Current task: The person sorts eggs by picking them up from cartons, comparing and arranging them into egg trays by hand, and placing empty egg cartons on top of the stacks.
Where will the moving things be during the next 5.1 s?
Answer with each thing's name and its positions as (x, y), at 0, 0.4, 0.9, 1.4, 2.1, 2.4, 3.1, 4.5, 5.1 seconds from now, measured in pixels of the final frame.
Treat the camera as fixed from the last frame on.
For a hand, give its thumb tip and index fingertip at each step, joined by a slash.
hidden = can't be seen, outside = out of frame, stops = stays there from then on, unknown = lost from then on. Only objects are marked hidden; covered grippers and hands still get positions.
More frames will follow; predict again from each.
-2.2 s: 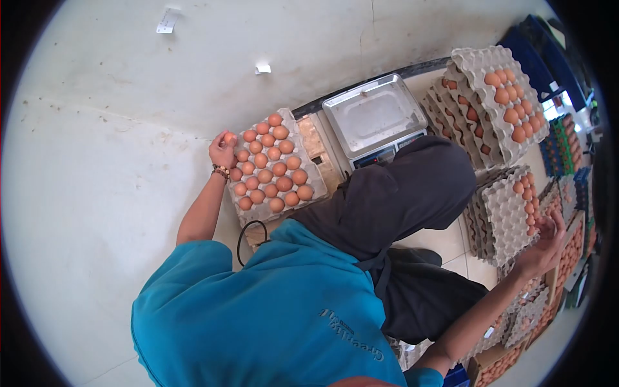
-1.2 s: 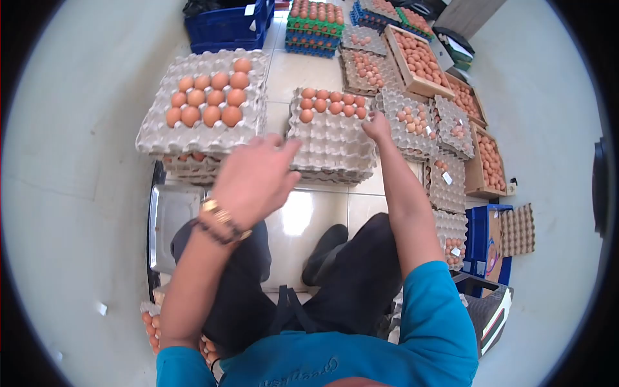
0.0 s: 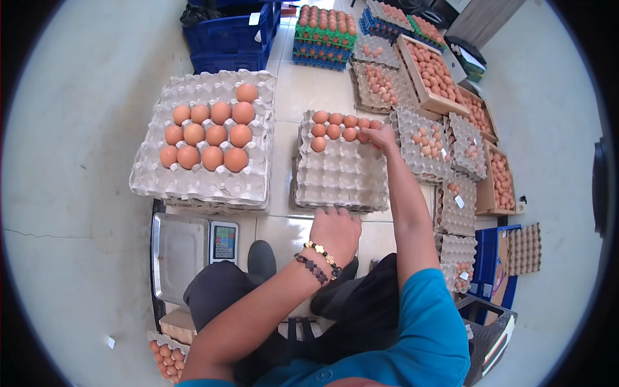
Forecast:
brown egg: (365, 136) (348, 155) (317, 142) (316, 152) (239, 338) outside hidden outside outside
brown egg: (350, 134) (356, 134) (364, 136) (370, 142) (315, 290) (266, 343) hidden hidden outside
brown egg: (334, 132) (334, 132) (334, 132) (355, 129) (279, 310) (234, 373) (165, 384) stops
left hand: (349, 242)/(347, 223) (342, 178)/(334, 134) (318, 119)/(327, 119) (321, 122)/(331, 131) (273, 344)/(282, 294) outside/(229, 364) (165, 384)/(160, 384) outside (225, 380)/(256, 369)
right hand: (362, 130)/(368, 131) (355, 145)/(336, 139) (358, 132)/(367, 136) (359, 123)/(354, 128) (277, 327)/(288, 303) (251, 377)/(257, 338) (292, 297)/(294, 292) (305, 290)/(297, 292) outside

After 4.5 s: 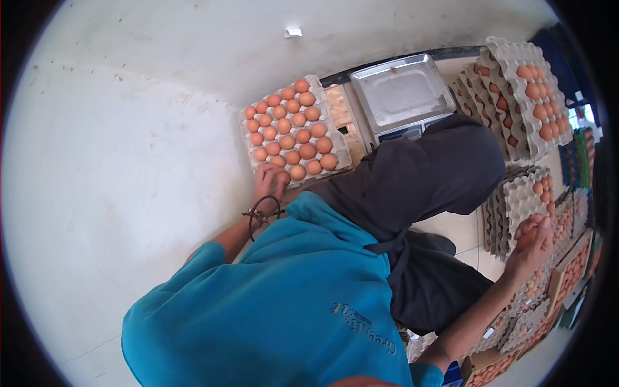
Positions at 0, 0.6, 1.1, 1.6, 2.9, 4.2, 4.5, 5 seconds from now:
empty gray cardboard egg tray: hidden hidden hidden hidden (388, 375) hidden (476, 67) (262, 68)
brown egg: hidden (423, 231) (328, 128) (264, 180) hidden hidden hidden (251, 190)
left hand: (283, 178)/(281, 169) (431, 179)/(459, 209) (310, 113)/(325, 111) (271, 186)/(265, 171) (470, 179)/(485, 141) (574, 252)/(579, 209) (339, 14)/(338, 6) (161, 85)/(163, 81)
right hand: (547, 220)/(533, 215) (396, 235)/(420, 196) (505, 235)/(508, 193) (541, 246)/(539, 206) (386, 386)/outside unknown

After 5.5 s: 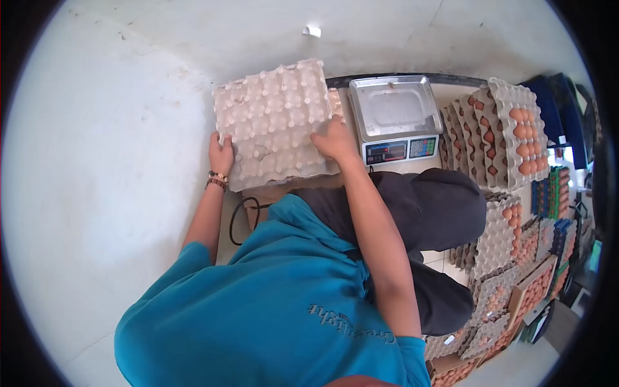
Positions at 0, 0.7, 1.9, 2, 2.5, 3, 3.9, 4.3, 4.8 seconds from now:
empty gray cardboard egg tray: (276, 124) (281, 129) (336, 129) stops
brown egg: (508, 213) (508, 213) (508, 213) (508, 213) (508, 213) (508, 213) (514, 234) (519, 243) (527, 258)
brown egg: (514, 222) (514, 222) (514, 222) (514, 222) (514, 222) (514, 222) (514, 222) (515, 222) (520, 242)
left hand: (229, 135)/(219, 132) (238, 135)/(228, 138) (529, 239)/(545, 233) (522, 284)/(535, 284) (484, 267)/(490, 258) (472, 260)/(476, 255) (476, 259)/(479, 252) (481, 260)/(481, 256) (549, 232)/(533, 248)
right hand: (312, 137)/(335, 120) (314, 143)/(336, 130) (356, 366)/(355, 383) (347, 356)/(352, 377) (494, 318)/(503, 325) (539, 204)/(542, 204) (522, 227)/(520, 226) (513, 225)/(520, 222) (522, 253)/(530, 240)

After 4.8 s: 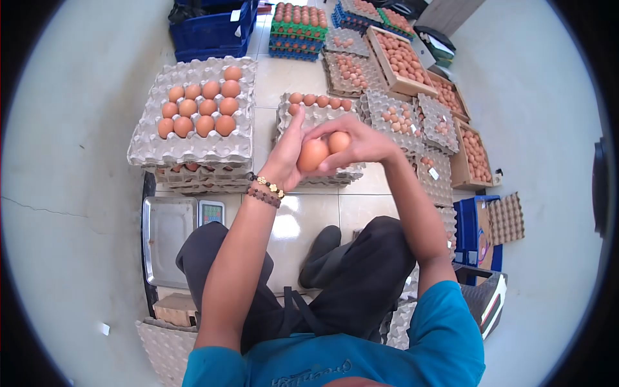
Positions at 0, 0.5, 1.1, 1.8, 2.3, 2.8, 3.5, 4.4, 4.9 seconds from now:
brown egg: (339, 142) hidden hidden (333, 130) (358, 147) (389, 130) (430, 136) (426, 130) (414, 132)
brown egg: (312, 155) (243, 141) (185, 63) (196, 77) stops
brown egg: (294, 109) (294, 109) (298, 107) (301, 131) (201, 69) (216, 74) hidden (215, 75) (215, 75)
brown egg: (309, 100) (309, 100) (309, 100) (309, 100) (309, 100) (309, 100) (312, 98) (309, 78) (311, 67)
left hand: (304, 107)/(328, 126) (220, 116)/(250, 115) (192, 59)/(187, 51) (303, 149)/(328, 111) (215, 68)/(212, 65) (222, 72)/(221, 63) (315, 102)/(311, 93) (309, 72)/(303, 73) (308, 57)/(309, 64)
right hand: (323, 169)/(309, 144) (310, 120)/(313, 117) (298, 103)/(304, 108) (305, 136)/(301, 135) (346, 115)/(334, 134) (391, 103)/(375, 111) (442, 118)/(423, 115) (435, 113)/(420, 111) (416, 108)/(404, 108)

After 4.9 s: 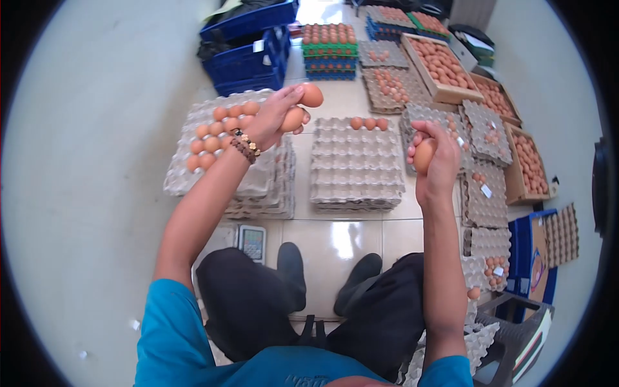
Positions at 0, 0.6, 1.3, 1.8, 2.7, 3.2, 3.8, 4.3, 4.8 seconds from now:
brown egg: (425, 155) (375, 175) (382, 169) (368, 160) (191, 144) (185, 131) stops
brown egg: (292, 119) (229, 118) (186, 120) (194, 115) stops
brown egg: (310, 95) (203, 109) (206, 116) stops
left hand: (301, 86)/(311, 91) (209, 108)/(199, 109) (182, 113)/(180, 111) (197, 112)/(194, 105) (196, 150)/(193, 131) (188, 135)/(186, 122) (363, 243)/(373, 219) (354, 257)/(357, 234) (355, 258)/(358, 234)
right hand: (429, 122)/(415, 125) (375, 142)/(364, 147) (383, 137)/(370, 142) (395, 132)/(363, 136) (390, 129)/(352, 138) (380, 128)/(348, 136) (398, 128)/(403, 122) (364, 121)/(372, 118) (361, 115)/(366, 112)

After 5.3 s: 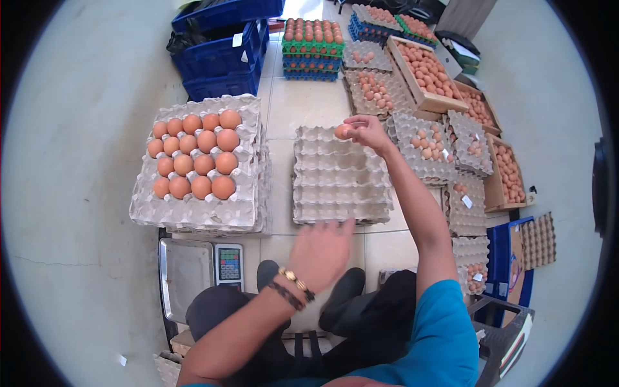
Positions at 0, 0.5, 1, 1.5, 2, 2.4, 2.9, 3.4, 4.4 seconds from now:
brown egg: (343, 132) (328, 201) (301, 215) (319, 228) (311, 232) (166, 208) (156, 193) (151, 184) (151, 184)
brown egg: hidden (374, 222) (360, 246) (360, 225) (341, 221) (163, 173) (145, 161) (149, 165) (149, 165)
left hand: (346, 249)/(346, 221) (349, 213)/(355, 178) (313, 198)/(316, 187) (329, 212)/(333, 196) (335, 207)/(342, 194) (163, 169)/(170, 152) (156, 159)/(143, 155) (147, 163)/(133, 156) (338, 262)/(335, 230)
right hand: (344, 133)/(344, 124) (367, 169)/(342, 181) (340, 245)/(370, 198) (350, 230)/(357, 188) (334, 233)/(345, 200) (354, 217)/(358, 194) (360, 209)/(363, 188) (430, 172)/(418, 162) (356, 142)/(357, 126)

